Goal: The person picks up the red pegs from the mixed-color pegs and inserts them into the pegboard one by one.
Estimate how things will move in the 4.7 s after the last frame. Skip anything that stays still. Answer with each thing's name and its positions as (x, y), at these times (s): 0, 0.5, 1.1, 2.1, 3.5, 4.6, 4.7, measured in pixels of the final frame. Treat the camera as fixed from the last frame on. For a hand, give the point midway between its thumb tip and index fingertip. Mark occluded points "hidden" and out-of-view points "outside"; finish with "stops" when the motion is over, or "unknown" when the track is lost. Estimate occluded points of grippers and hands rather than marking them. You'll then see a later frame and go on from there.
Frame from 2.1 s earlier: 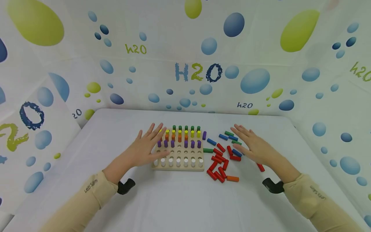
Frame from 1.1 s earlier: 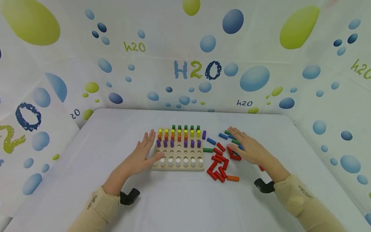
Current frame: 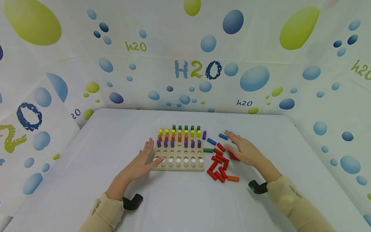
right hand: (220, 139) (218, 141) (217, 142) (216, 144) (213, 146) stops

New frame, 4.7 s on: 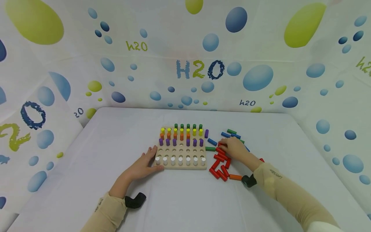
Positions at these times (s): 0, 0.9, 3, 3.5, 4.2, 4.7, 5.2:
red wooden peg: (220, 144) (223, 142) (210, 137) (208, 137) (198, 137) (189, 136) (181, 137)
right hand: (214, 146) (217, 144) (204, 139) (202, 140) (192, 138) (183, 138) (175, 139)

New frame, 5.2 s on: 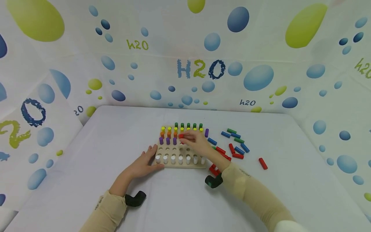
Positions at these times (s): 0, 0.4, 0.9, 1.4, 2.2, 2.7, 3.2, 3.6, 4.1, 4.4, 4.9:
red wooden peg: (181, 136) (174, 136) (168, 138) (164, 139) (160, 142) (161, 143) (161, 144) stops
right hand: (175, 138) (168, 138) (161, 139) (158, 140) (153, 144) (154, 146) (154, 146) (157, 145) (162, 148) (166, 147) (178, 146)

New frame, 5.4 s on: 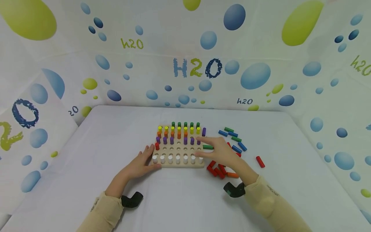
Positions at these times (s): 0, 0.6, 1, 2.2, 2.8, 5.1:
right hand: (190, 146) (207, 145) (212, 145) (210, 148) (210, 151) (214, 146)

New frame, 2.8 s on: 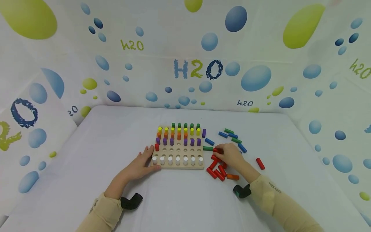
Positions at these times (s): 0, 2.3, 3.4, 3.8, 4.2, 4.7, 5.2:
red wooden peg: (217, 150) (220, 145) (206, 140) (196, 137) (189, 135) (181, 137) (173, 139)
right hand: (210, 152) (214, 147) (199, 141) (189, 138) (183, 137) (175, 138) (167, 140)

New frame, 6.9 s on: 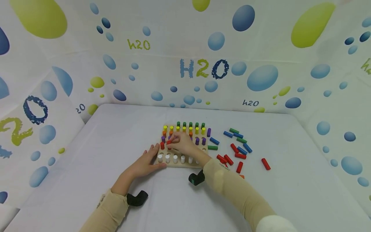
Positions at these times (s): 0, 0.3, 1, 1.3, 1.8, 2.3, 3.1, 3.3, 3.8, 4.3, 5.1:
right hand: (164, 144) (163, 144) (164, 144) (165, 145) (164, 144) (167, 143) (183, 144) (186, 144) (199, 147) (212, 149) (216, 154)

